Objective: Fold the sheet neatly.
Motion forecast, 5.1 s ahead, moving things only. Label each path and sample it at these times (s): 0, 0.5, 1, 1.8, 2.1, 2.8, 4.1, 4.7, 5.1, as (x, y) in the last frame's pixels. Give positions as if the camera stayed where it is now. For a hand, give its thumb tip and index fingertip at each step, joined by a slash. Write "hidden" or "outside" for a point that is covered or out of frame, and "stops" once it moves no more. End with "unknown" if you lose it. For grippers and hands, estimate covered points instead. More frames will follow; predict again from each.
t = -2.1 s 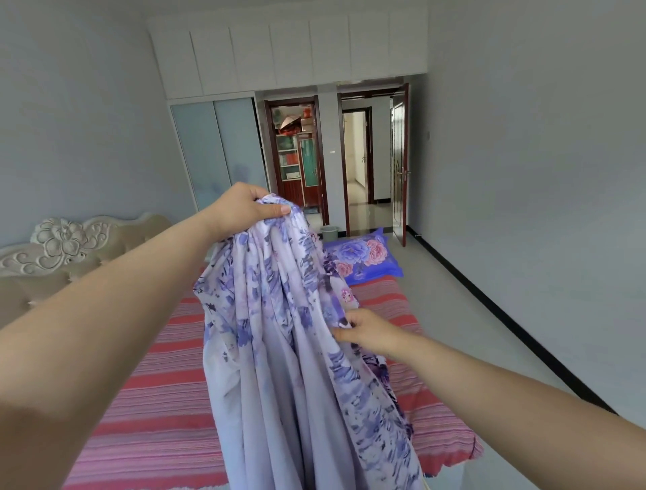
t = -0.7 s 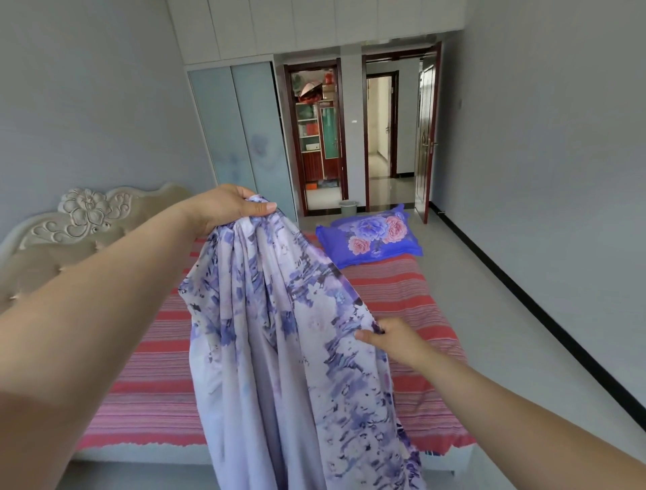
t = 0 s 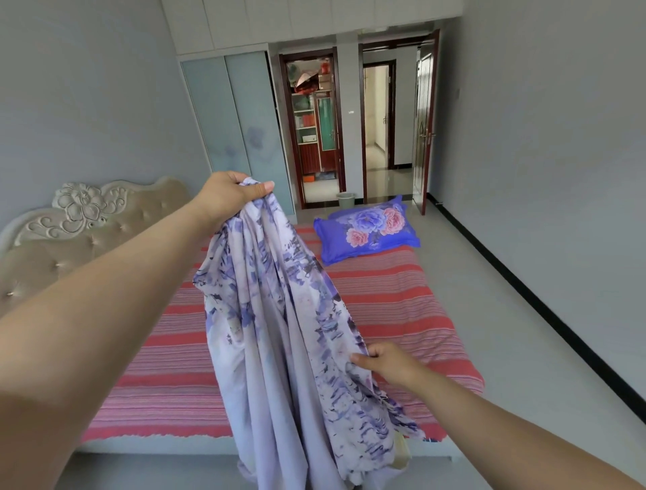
lavender floral sheet: (293, 349) (314, 352) (321, 363) (326, 352) (321, 363) (320, 394) (309, 374) (317, 370) (307, 366)
left hand: (275, 185)/(263, 198) (241, 254)/(223, 257) (223, 216)/(200, 233) (230, 221)/(208, 240) (247, 204)/(233, 216) (332, 258)/(316, 260) (290, 237)/(270, 247) (300, 241)/(281, 251) (304, 247)/(293, 251)
right hand: (350, 356)/(376, 359) (415, 243)/(418, 252) (387, 257)/(392, 261) (407, 187)/(420, 206) (356, 223)/(367, 238) (328, 266)/(336, 256) (364, 336)/(382, 342) (401, 334)/(379, 342) (342, 341)/(369, 346)

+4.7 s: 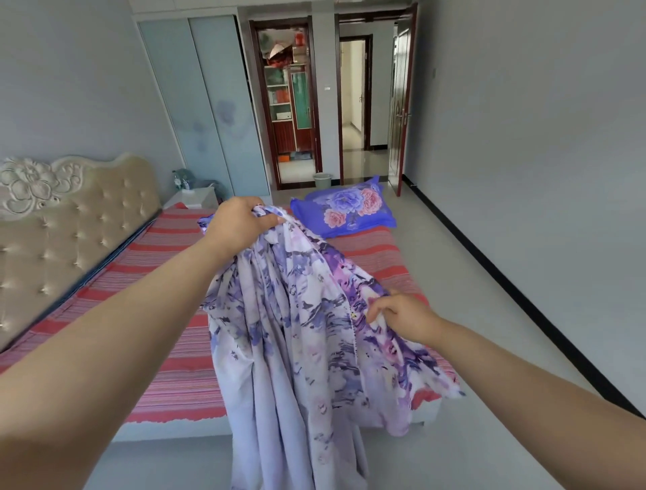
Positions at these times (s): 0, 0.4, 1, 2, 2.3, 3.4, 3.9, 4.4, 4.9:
lavender floral sheet: (303, 349) (292, 345) (298, 345) (329, 342) (314, 354) (330, 354) (329, 363) (318, 372) (321, 407)
left hand: (282, 217)/(263, 227) (287, 223)/(275, 228) (290, 208)/(278, 217) (264, 222)/(246, 242) (258, 218)/(241, 236) (223, 230)/(209, 247) (223, 239)/(209, 254) (214, 253)/(198, 265) (327, 297)/(326, 264)
right hand: (385, 310)/(363, 319) (327, 319)/(354, 322) (328, 337)/(338, 345) (441, 299)/(439, 312) (408, 337)/(429, 346) (451, 245)/(447, 240) (438, 257)/(455, 266) (426, 282)/(442, 298) (326, 277)/(323, 280)

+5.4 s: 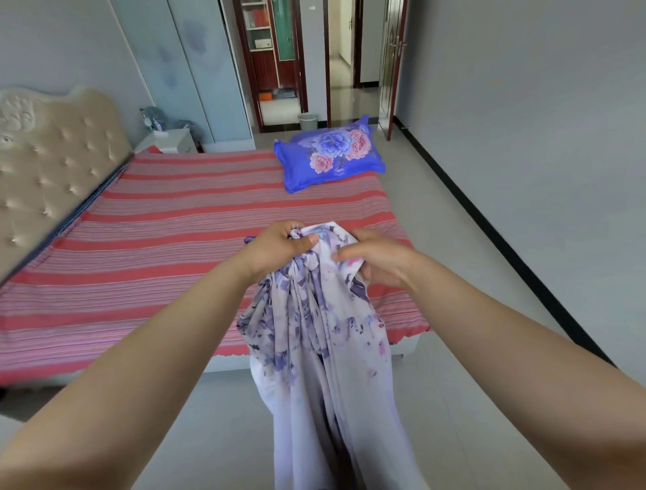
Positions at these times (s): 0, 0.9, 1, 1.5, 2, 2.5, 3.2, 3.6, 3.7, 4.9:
lavender floral sheet: (325, 359) (353, 350) (350, 351) (347, 327) (304, 182) (260, 156) (285, 180) (294, 186) stops
left hand: (317, 238)/(318, 243) (334, 242)/(333, 247) (338, 249)/(334, 254) (385, 197)/(385, 195) (256, 7)/outside (187, 49)/(194, 58) (265, 126)/(262, 126) (285, 138)/(284, 142) (282, 139)/(281, 149) (281, 148)/(282, 152)
right hand: (330, 260)/(323, 246) (346, 256)/(344, 245) (342, 259)/(343, 253) (330, 239)/(333, 223) (281, 40)/(288, 26) (249, 67)/(255, 62) (286, 117)/(291, 117) (286, 144)/(282, 141) (283, 139)/(282, 141) (283, 148)/(272, 141)

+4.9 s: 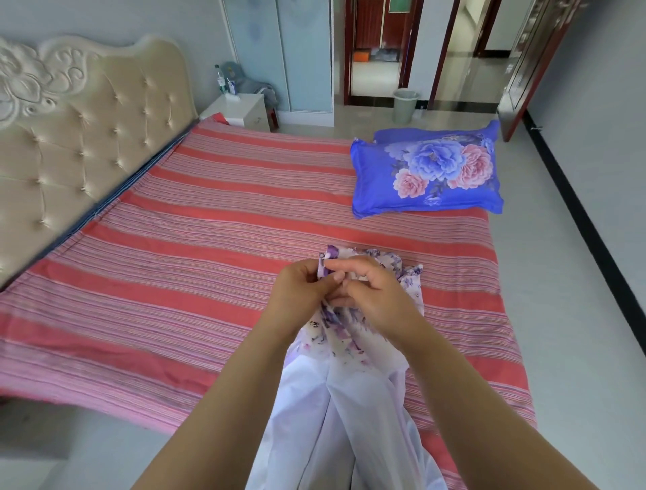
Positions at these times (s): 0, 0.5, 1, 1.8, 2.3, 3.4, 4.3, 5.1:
lavender floral sheet: (343, 384) (338, 391) (339, 385) (319, 388) (318, 398) outside outside hidden
left hand: (340, 273)/(342, 278) (313, 306)/(317, 312) (293, 339)/(289, 346) (233, 369)/(242, 377) (237, 385)/(236, 382) outside outside unknown
right hand: (344, 279)/(324, 264) (346, 323)/(347, 273) (362, 312)/(344, 301) (327, 340)/(323, 335) (312, 311)/(267, 313) (268, 429)/(272, 421) outside unknown

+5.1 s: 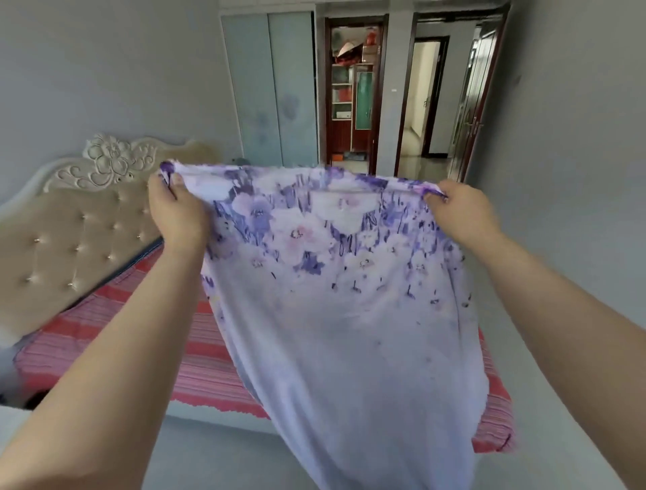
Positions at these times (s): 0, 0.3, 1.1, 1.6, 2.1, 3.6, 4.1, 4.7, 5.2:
lavender floral sheet: (348, 313) (323, 314) (294, 310) (298, 329) (306, 341) (311, 365) (304, 364) (306, 377) (290, 366)
left hand: (169, 174)/(182, 180) (204, 165)/(201, 182) (156, 168)/(164, 170) (223, 186)/(209, 187) (324, 234)/(322, 238) (271, 210)/(276, 210) (287, 246)/(291, 245) (304, 269)/(307, 268) (256, 201)/(251, 202)
right hand: (427, 193)/(434, 207) (426, 213)/(437, 229) (383, 203)/(403, 220) (343, 202)/(354, 211) (313, 209)/(323, 243) (362, 393)/(384, 375) (328, 345)/(331, 344) (314, 346)/(309, 331) (326, 375)/(336, 367)

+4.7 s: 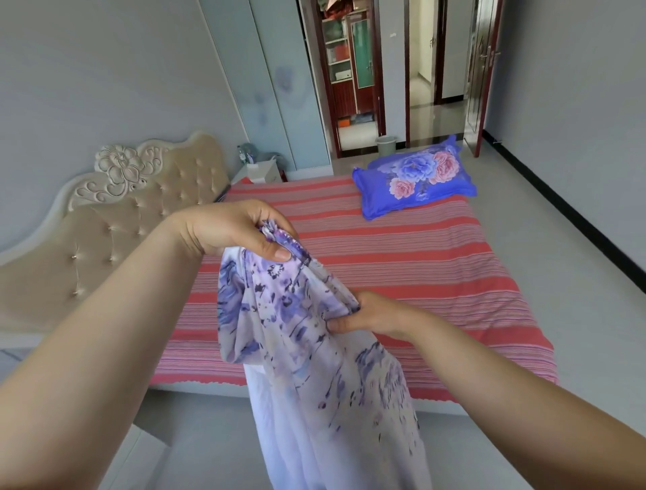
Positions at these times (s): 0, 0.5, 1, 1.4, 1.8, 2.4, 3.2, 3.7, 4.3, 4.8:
lavender floral sheet: (318, 364) (305, 352) (323, 339) (325, 319) (320, 337) (283, 370) (268, 322) (267, 336) (288, 324) (293, 326)
left hand: (291, 259)/(300, 256) (243, 192)/(239, 194) (164, 210)/(163, 221) (188, 197)/(182, 210) (196, 197)/(183, 171) (287, 266)/(279, 265) (192, 216)/(186, 228) (151, 199)/(160, 195) (208, 209)/(205, 209) (213, 229)/(211, 232)
right hand: (326, 330)/(320, 315) (344, 355)/(355, 345) (376, 273)/(391, 275) (412, 179)/(419, 184) (325, 211)/(338, 228) (266, 279)/(275, 258) (382, 259)/(386, 261) (355, 274)/(369, 272) (373, 231)/(377, 230) (373, 230)/(393, 244)

